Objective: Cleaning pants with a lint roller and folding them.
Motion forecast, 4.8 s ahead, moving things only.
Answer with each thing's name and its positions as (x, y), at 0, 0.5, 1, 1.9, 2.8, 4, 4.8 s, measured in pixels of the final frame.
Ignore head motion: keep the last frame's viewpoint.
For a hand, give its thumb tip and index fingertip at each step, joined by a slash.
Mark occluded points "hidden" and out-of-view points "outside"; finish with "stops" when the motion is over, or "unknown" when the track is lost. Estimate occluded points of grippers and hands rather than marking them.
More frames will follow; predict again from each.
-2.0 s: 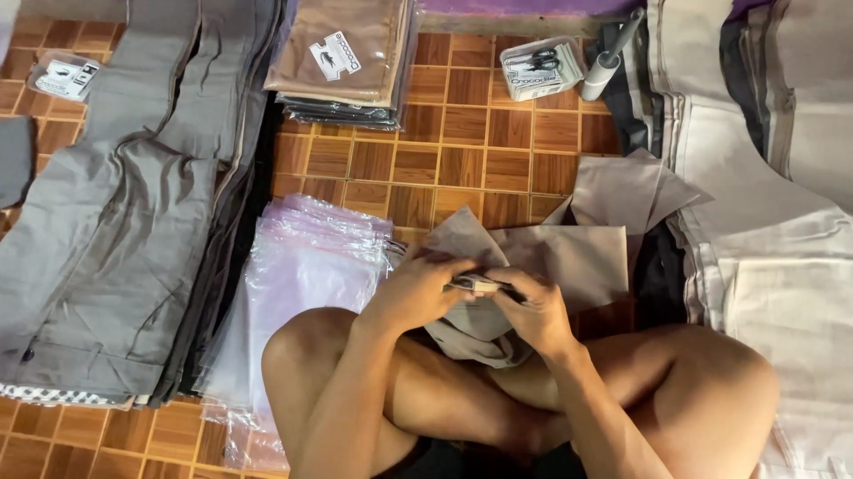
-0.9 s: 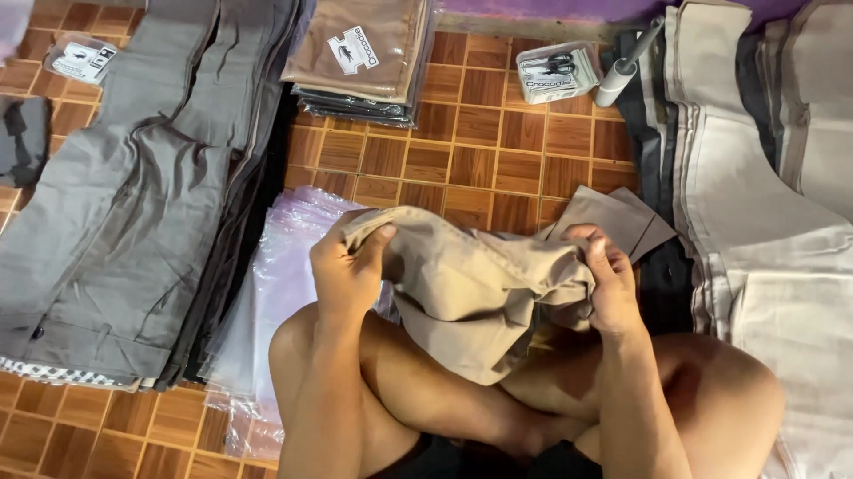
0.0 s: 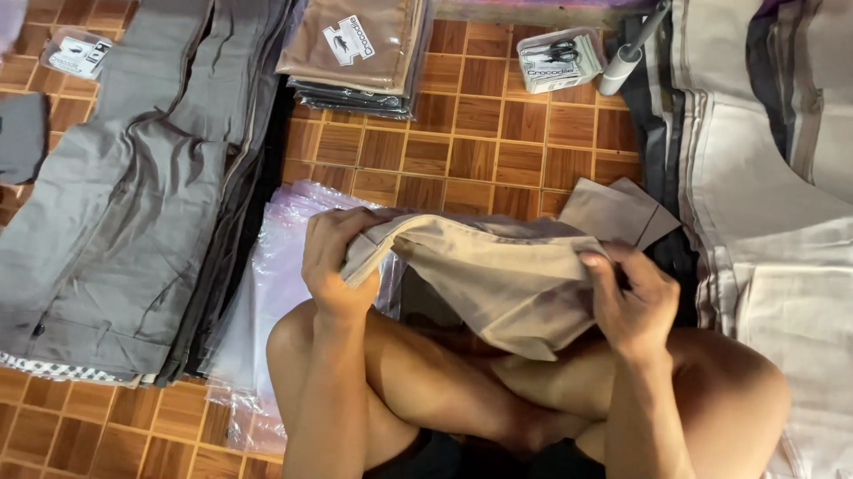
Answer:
beige trousers: (493, 273) (481, 273) (510, 276) (464, 300) (520, 297) (488, 248) (503, 262)
left hand: (377, 230)/(382, 218) (391, 231)/(383, 228) (483, 282)/(466, 275) (473, 274)/(428, 314) (442, 180)/(416, 206) (452, 245)/(425, 251) (466, 273)/(468, 238)
right hand: (581, 252)/(587, 255) (533, 272)/(540, 275) (493, 283)/(501, 277) (479, 320)/(487, 300) (617, 315)/(626, 313) (623, 276)/(640, 275) (513, 310)/(526, 287)

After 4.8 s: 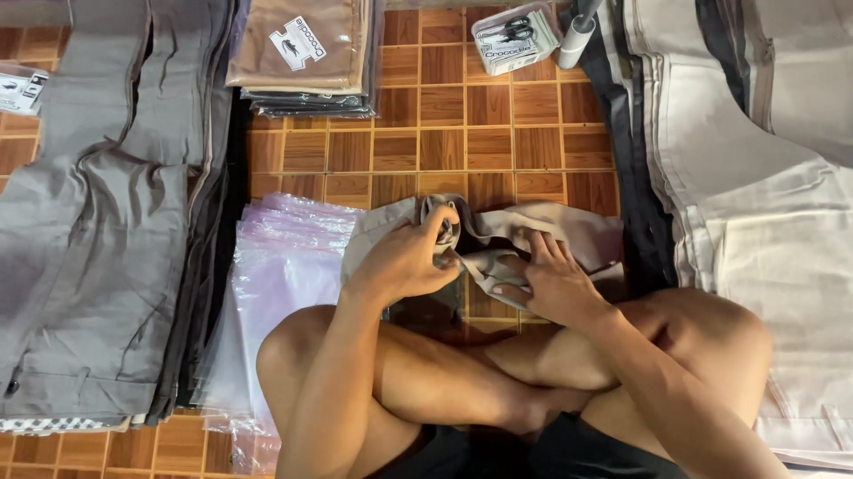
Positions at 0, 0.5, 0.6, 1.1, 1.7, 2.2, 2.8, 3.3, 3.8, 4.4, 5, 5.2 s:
beige trousers: (486, 246) (490, 259) (483, 256) (495, 251) (362, 246) (409, 272) (420, 176) (420, 179) (417, 190) (429, 187) (422, 197) (422, 197)
left hand: (450, 264)/(448, 228) (440, 262)/(485, 222) (445, 259)/(466, 216) (470, 259)/(492, 266) (190, 261)/(200, 227) (188, 198)/(182, 181) (455, 220)/(455, 191) (443, 214)/(443, 207) (444, 217)/(426, 206) (447, 203)/(440, 179) (439, 220)/(421, 172) (439, 220)/(434, 176)
right hand: (504, 293)/(514, 267) (487, 258)/(489, 224) (494, 257)/(493, 239) (481, 290)/(499, 281) (553, 241)/(555, 214) (640, 262)/(645, 250) (521, 234)/(521, 207) (582, 191)/(607, 181) (572, 202)/(603, 184) (584, 155)/(592, 152) (586, 202)/(596, 194) (579, 186)/(587, 185)

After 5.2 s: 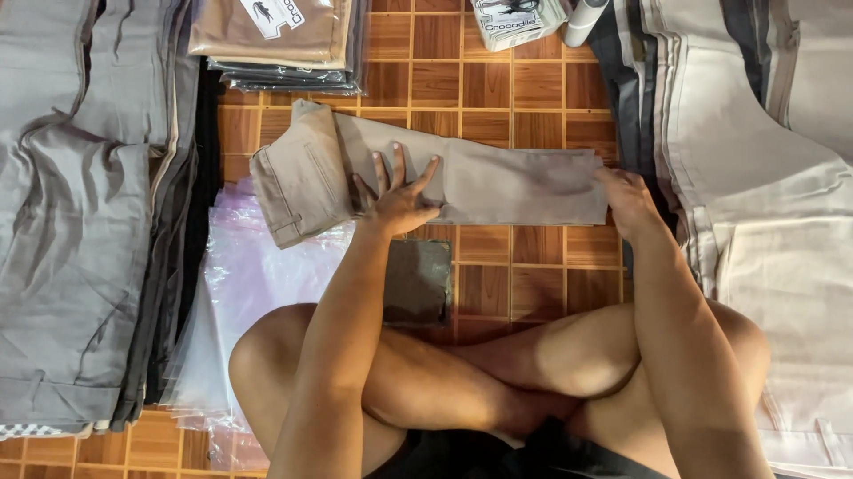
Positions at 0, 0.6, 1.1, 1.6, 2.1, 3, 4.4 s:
left hand: (438, 207)/(434, 158) (444, 213)/(431, 159) (464, 201)/(451, 161) (355, 126)/(347, 124) (327, 112)/(324, 120) (471, 135)/(462, 152) (515, 171)/(511, 173)
right hand: (592, 175)/(600, 173) (587, 186)/(600, 184) (562, 178)/(565, 184) (566, 197)/(602, 180) (598, 183)/(605, 171) (520, 171)/(535, 160) (548, 154)/(544, 145)

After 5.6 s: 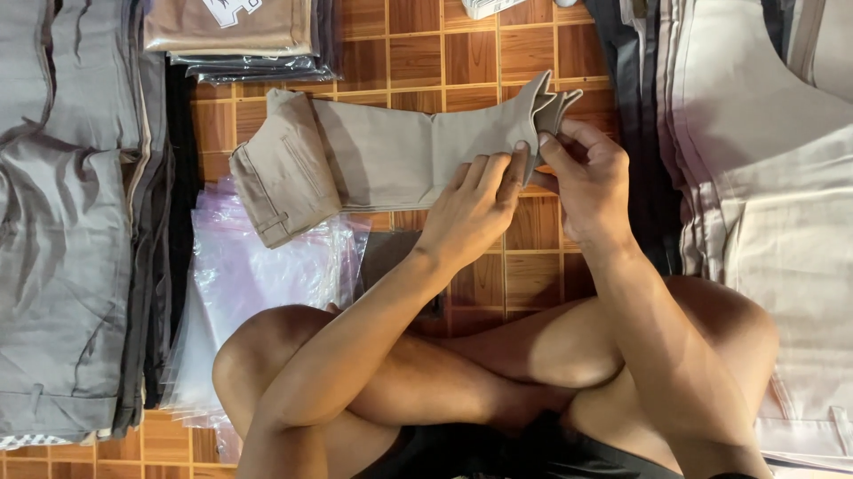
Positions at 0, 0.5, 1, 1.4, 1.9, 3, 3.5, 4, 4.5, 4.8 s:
beige trousers: (400, 160) (397, 158) (473, 151) (473, 171) (414, 165) (425, 167) (386, 172) (368, 165) (382, 171) (379, 171)
left hand: (510, 180)/(516, 158) (527, 201)/(522, 196) (411, 163)/(367, 139) (219, 141)/(213, 145) (365, 143)/(361, 127) (487, 188)/(484, 157) (486, 129)/(506, 133) (386, 117)/(404, 111) (546, 159)/(543, 126) (507, 146)/(488, 136)
right hand: (543, 140)/(545, 126) (544, 134)/(545, 147) (681, 100)/(680, 134) (811, 124)/(800, 117) (639, 135)/(646, 145) (672, 137)/(693, 84) (543, 154)/(559, 119) (571, 121)/(575, 130) (565, 150)/(561, 157) (527, 162)/(546, 161)

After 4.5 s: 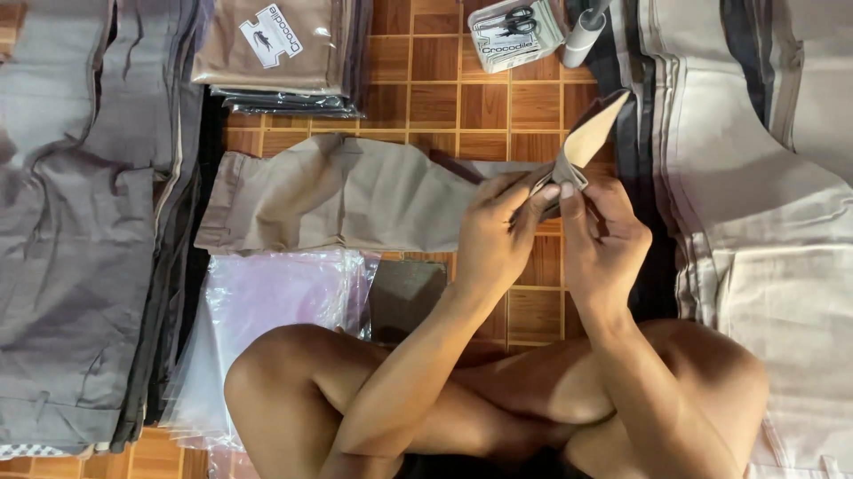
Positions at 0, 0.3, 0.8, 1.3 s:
left hand: (552, 193)/(550, 165) (517, 180)/(501, 171) (530, 185)/(534, 165) (512, 193)/(523, 174)
right hand: (568, 186)/(564, 192) (533, 195)/(551, 196) (525, 190)/(540, 181) (526, 199)/(529, 178)

